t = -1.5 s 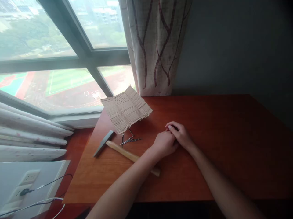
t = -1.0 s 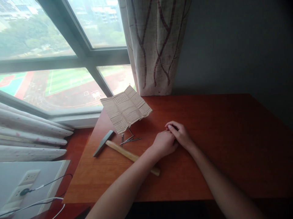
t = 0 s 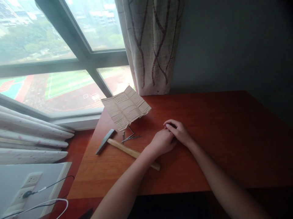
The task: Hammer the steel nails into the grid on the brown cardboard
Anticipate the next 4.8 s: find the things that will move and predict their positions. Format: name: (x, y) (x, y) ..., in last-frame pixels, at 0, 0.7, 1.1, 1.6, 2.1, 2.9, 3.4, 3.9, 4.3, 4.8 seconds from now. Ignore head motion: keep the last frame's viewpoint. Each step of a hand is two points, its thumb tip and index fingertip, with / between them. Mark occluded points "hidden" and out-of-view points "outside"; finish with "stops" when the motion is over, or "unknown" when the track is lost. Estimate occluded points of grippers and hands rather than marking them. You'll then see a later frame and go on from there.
brown cardboard sheet: (126, 108) (126, 108) (127, 108) (149, 115) (167, 129) (167, 129) (167, 129) (167, 129) (167, 129) (169, 133)
wooden-handled hammer: (124, 148) (124, 148) (124, 148) (124, 148) (124, 148) (123, 148) (123, 149) (125, 141) (237, 86) (197, 103)
left hand: (174, 139)/(175, 138) (107, 116)/(103, 114) (119, 109)/(119, 108) (141, 114)/(142, 115) (144, 124)/(145, 123) (109, 137)/(107, 134) (107, 139)/(105, 135) (65, 168)/(84, 130) (140, 132)/(139, 126) (146, 129)/(149, 132)
right hand: (167, 125)/(164, 127) (152, 114)/(152, 113) (146, 96)/(137, 102) (168, 110)/(160, 112) (200, 128)/(189, 123) (129, 170)/(123, 158) (128, 154)/(126, 153) (147, 163)/(141, 153) (218, 104)/(210, 106) (188, 113)/(195, 117)

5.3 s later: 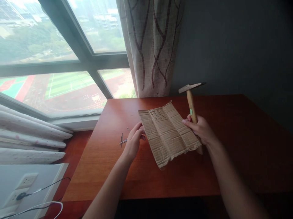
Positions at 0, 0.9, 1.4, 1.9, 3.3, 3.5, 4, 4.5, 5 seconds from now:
wooden-handled hammer: (192, 108) (198, 108) (195, 110) (197, 111) (203, 95) (204, 96) (190, 102) (190, 100) (190, 99)
left hand: (146, 129)/(151, 125) (155, 131)/(156, 125) (143, 128)/(147, 123) (139, 124)/(143, 123) (162, 132)/(163, 123) (162, 131)/(164, 123) (144, 122)/(139, 122) (147, 122)/(141, 119) (145, 120)/(141, 118)
right hand: (182, 121)/(190, 122) (185, 121)/(192, 123) (183, 123)/(190, 125) (189, 120)/(191, 130) (191, 102)/(190, 113) (191, 104)/(190, 113) (180, 111)/(186, 116) (179, 113)/(185, 116) (179, 109)/(184, 115)

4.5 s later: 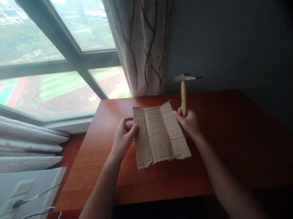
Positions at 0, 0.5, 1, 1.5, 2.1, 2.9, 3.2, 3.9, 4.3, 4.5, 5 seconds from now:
wooden-handled hammer: (184, 99) (184, 98) (192, 97) (196, 95) (200, 96) (203, 96) (209, 102) (192, 97) (182, 99) stops
left hand: (140, 124)/(135, 121) (139, 122)/(135, 120) (156, 129)/(157, 120) (156, 130)/(157, 121) (157, 131)/(156, 122) (156, 132)/(158, 125) (156, 132)/(158, 124) (133, 114)/(131, 118) (141, 119)/(138, 125) stops
right hand: (174, 112)/(180, 116) (173, 109)/(179, 114) (183, 104)/(182, 116) (186, 104)/(184, 115) (189, 104)/(185, 116) (192, 104)/(186, 116) (191, 106)/(187, 114) (180, 107)/(175, 110) (172, 113)/(172, 111) (172, 113)/(172, 111) (176, 111)/(175, 116)

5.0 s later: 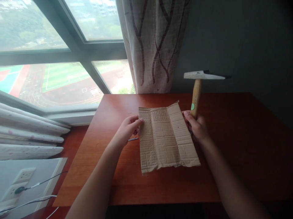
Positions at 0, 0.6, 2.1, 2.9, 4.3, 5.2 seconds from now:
wooden-handled hammer: (195, 99) (216, 103) (216, 101) (214, 101) stops
bunch of steel nails: (133, 139) (133, 139) (126, 139) stops
left hand: (146, 120)/(142, 125) (140, 113)/(139, 121) (120, 137)/(122, 138) (126, 133)/(125, 136) (127, 133)/(127, 136) (120, 161)/(125, 158)
right hand: (184, 112)/(182, 117) (195, 109)/(196, 123) (194, 108)/(196, 122) (193, 109)/(195, 122) stops

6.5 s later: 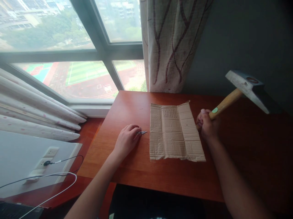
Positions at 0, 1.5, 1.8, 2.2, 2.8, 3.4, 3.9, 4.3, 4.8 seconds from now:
bunch of steel nails: (141, 133) (133, 128) stops
left hand: (139, 133)/(141, 133) (130, 133)/(129, 134) (131, 133)/(129, 137) (130, 132)/(129, 136) (134, 130)/(132, 133) (136, 130)/(134, 126) (136, 129)/(137, 126) (140, 126)/(141, 124) (138, 127)/(139, 127)

